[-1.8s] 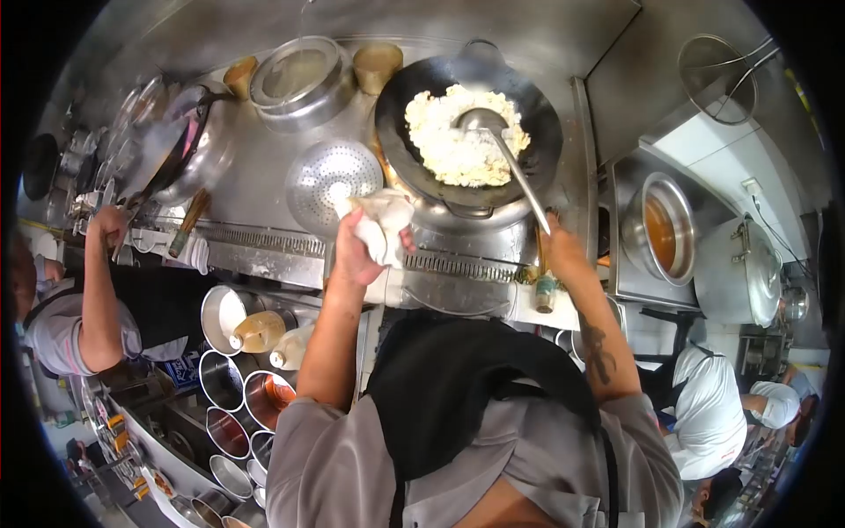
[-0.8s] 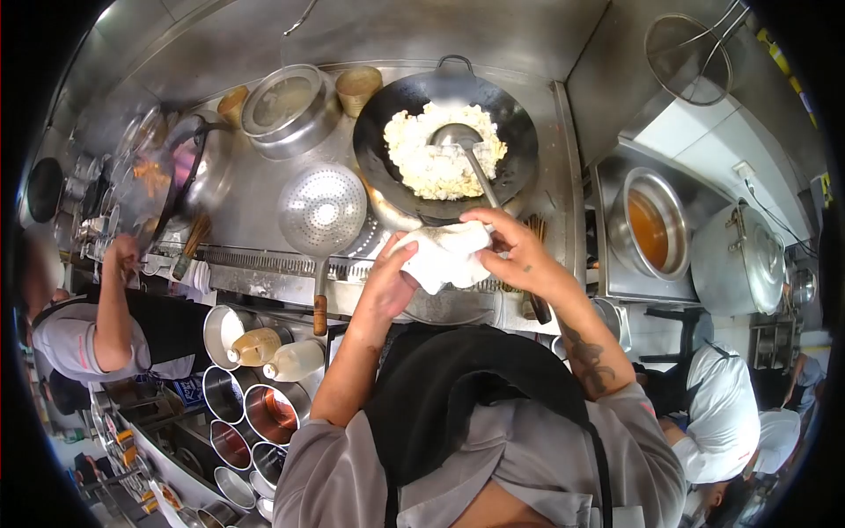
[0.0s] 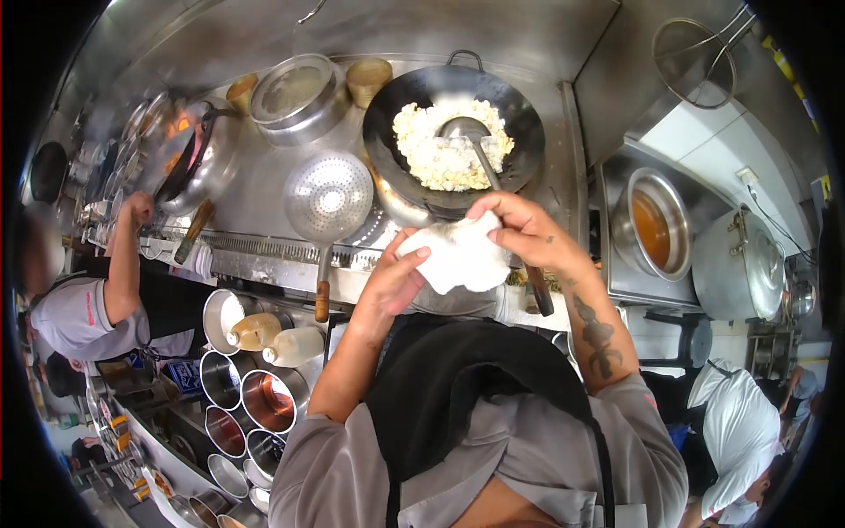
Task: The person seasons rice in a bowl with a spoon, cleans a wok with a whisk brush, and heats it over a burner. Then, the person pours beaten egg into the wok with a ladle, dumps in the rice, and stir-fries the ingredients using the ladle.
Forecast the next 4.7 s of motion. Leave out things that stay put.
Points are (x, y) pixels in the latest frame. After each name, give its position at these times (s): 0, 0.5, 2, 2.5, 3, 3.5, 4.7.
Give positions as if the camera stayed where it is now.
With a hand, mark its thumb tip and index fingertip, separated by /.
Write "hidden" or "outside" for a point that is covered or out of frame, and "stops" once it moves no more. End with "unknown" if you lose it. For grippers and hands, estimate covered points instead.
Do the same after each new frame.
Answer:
steel ladle with wooden handle: (495, 183) (495, 183) (495, 183) (517, 169) (501, 151) (507, 182) (548, 130)
white cloth: (458, 255) (436, 269) (426, 261) (437, 216) stops
left hand: (426, 249)/(431, 227) (425, 244)/(440, 237) (406, 232)/(437, 237) (429, 188)/(445, 198) (447, 200)/(446, 202) stops
right hand: (494, 231)/(476, 209) (440, 265)/(430, 236) (494, 256)/(497, 252) (548, 251)/(552, 230) (541, 228)/(538, 228) (552, 256)/(548, 246) (564, 217)/(550, 206)

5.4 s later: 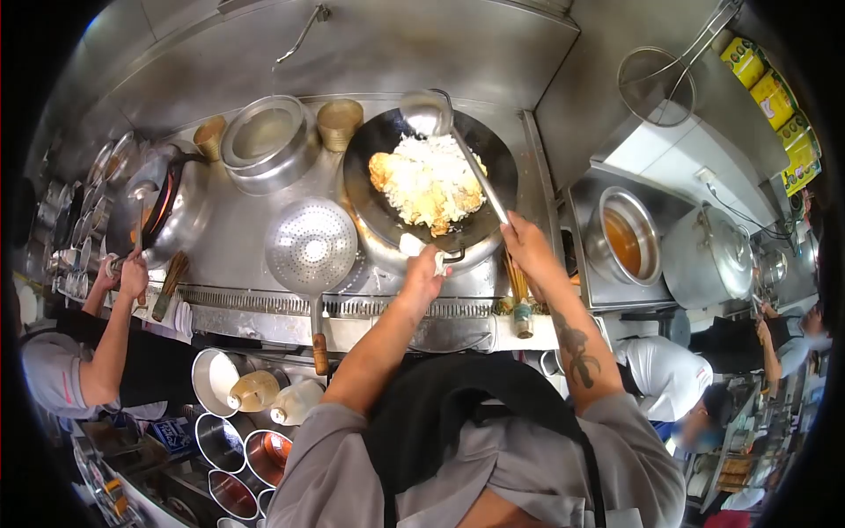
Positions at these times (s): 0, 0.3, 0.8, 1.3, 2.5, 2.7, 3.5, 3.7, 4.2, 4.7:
black wok: (430, 178) (431, 177) (439, 178) (473, 204) (445, 186) (439, 176) stops
steel ladle with wooden handle: (478, 172) (499, 174) (472, 219) (517, 238) (534, 199) (521, 199) (464, 88) (452, 98) (441, 123) (509, 134)
white cloth: (424, 253) (425, 254) (426, 256) (453, 299) (425, 259) (425, 254) stops
rice and egg mixture: (428, 180) (430, 182) (437, 193) (468, 210) (437, 182) (429, 184) (428, 178) (428, 178) (434, 181) (439, 176)
left hand: (435, 244)/(440, 244) (437, 245)/(440, 244) (437, 244)/(438, 245) (462, 276)/(467, 277) (433, 250)/(437, 251) stops
right hand: (500, 227)/(501, 220) (521, 217)/(521, 216) (521, 265)/(519, 248) (571, 275)/(564, 253) (580, 280)/(575, 259) (588, 259)/(573, 237) (461, 3)/(466, 19) (432, 20)/(444, 33) (435, 56)/(447, 63) (505, 59)/(516, 70)

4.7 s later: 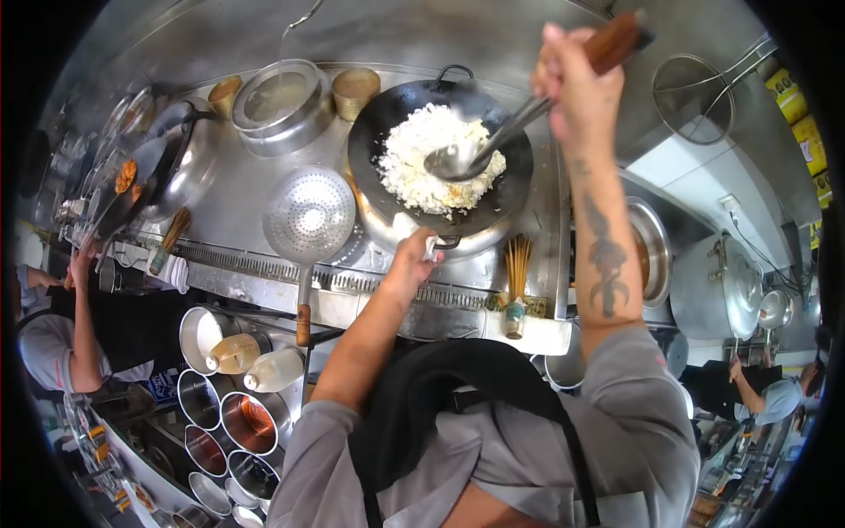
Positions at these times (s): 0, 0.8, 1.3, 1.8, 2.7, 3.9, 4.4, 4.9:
black wok: (441, 158) (442, 184) (440, 180) (438, 160) (431, 158) (435, 159) (437, 158) (436, 176)
steel ladle with wooden handle: (516, 123) (492, 121) (488, 136) (530, 96) (442, 99) (468, 76) (520, 106) (498, 122)
white cloth: (416, 235) (417, 286) (417, 264) (415, 235) (413, 233) (412, 233) (413, 234) (416, 252)
rice and egg mixture: (438, 160) (444, 186) (444, 194) (428, 168) (420, 166) (436, 164) (438, 166) (438, 176)
left hand: (432, 230)/(432, 231) (431, 281)/(433, 277) (431, 262)/(437, 260) (429, 232)/(430, 231) (429, 231)/(433, 232) (429, 229)/(431, 230) (429, 229)/(430, 230) (433, 248)/(437, 246)
right hand: (515, 37)/(528, 51) (525, 23)/(527, 37) (508, 38)/(516, 48) (616, 15)/(609, 26) (428, 32)/(443, 42) (479, 22)/(486, 33) (532, 36)/(537, 48) (523, 49)/(528, 61)

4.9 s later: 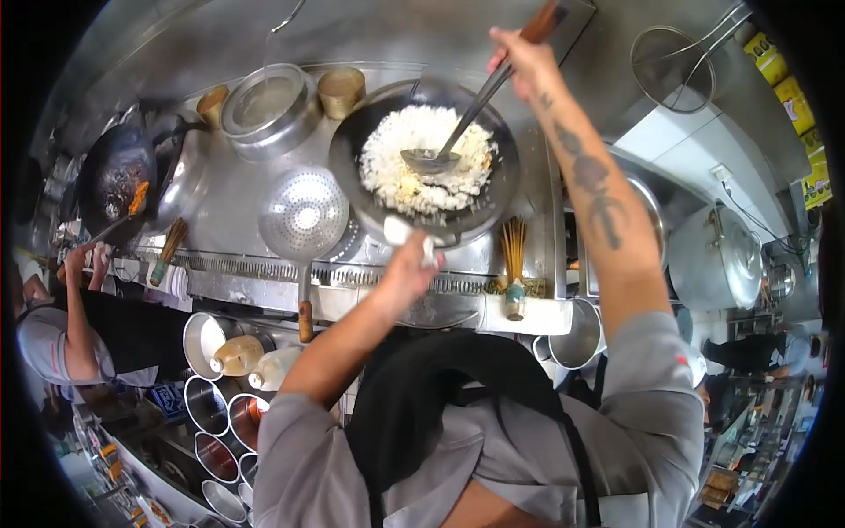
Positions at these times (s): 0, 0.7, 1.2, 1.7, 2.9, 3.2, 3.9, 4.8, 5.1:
black wok: (424, 162) (426, 180) (427, 148) (420, 144) (417, 147) (421, 146) (420, 170) (430, 175) (425, 148)
steel ladle with wooden handle: (479, 103) (486, 88) (542, 40) (424, 78) (414, 98) (439, 94) (490, 87) (486, 97) (546, 51)
white cloth: (411, 238) (406, 255) (403, 221) (404, 219) (402, 220) (403, 220) (410, 253) (410, 287) (406, 221)
rice and egg mixture: (425, 160) (422, 179) (423, 146) (404, 135) (412, 151) (417, 153) (423, 158) (435, 127) (419, 148)
left hand: (426, 232)/(431, 231) (422, 238)/(431, 235) (416, 223)/(418, 224) (420, 215)/(422, 216) (420, 216)/(422, 217) (421, 215)/(422, 217) (424, 240)/(430, 241) (428, 278)/(427, 273) (419, 219)/(421, 219)
right hand: (498, 32)/(503, 42) outside unknown

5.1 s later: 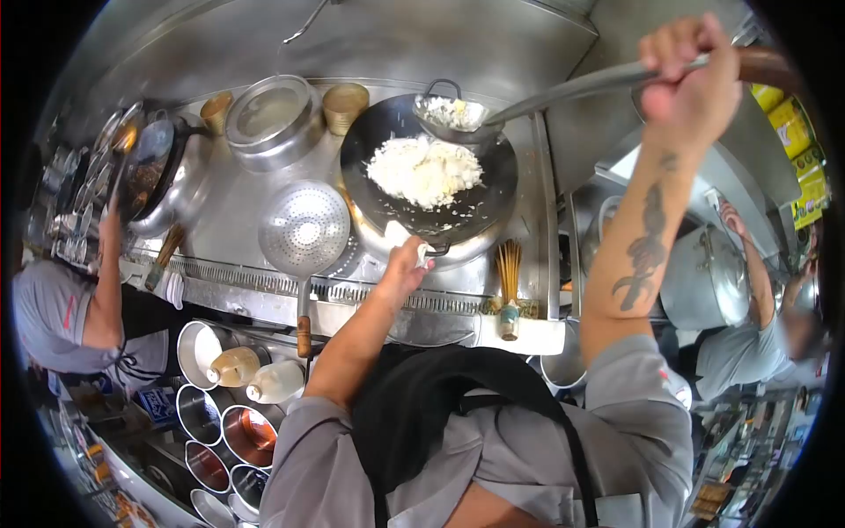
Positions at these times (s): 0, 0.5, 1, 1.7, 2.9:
steel ladle with wooden handle: (561, 92) (464, 107) (465, 101) (437, 106) (500, 147)
right hand: (689, 21)/(680, 44) (502, 39)/(501, 53) (467, 33)/(470, 43) (436, 44)/(442, 56) (512, 81)/(512, 96)

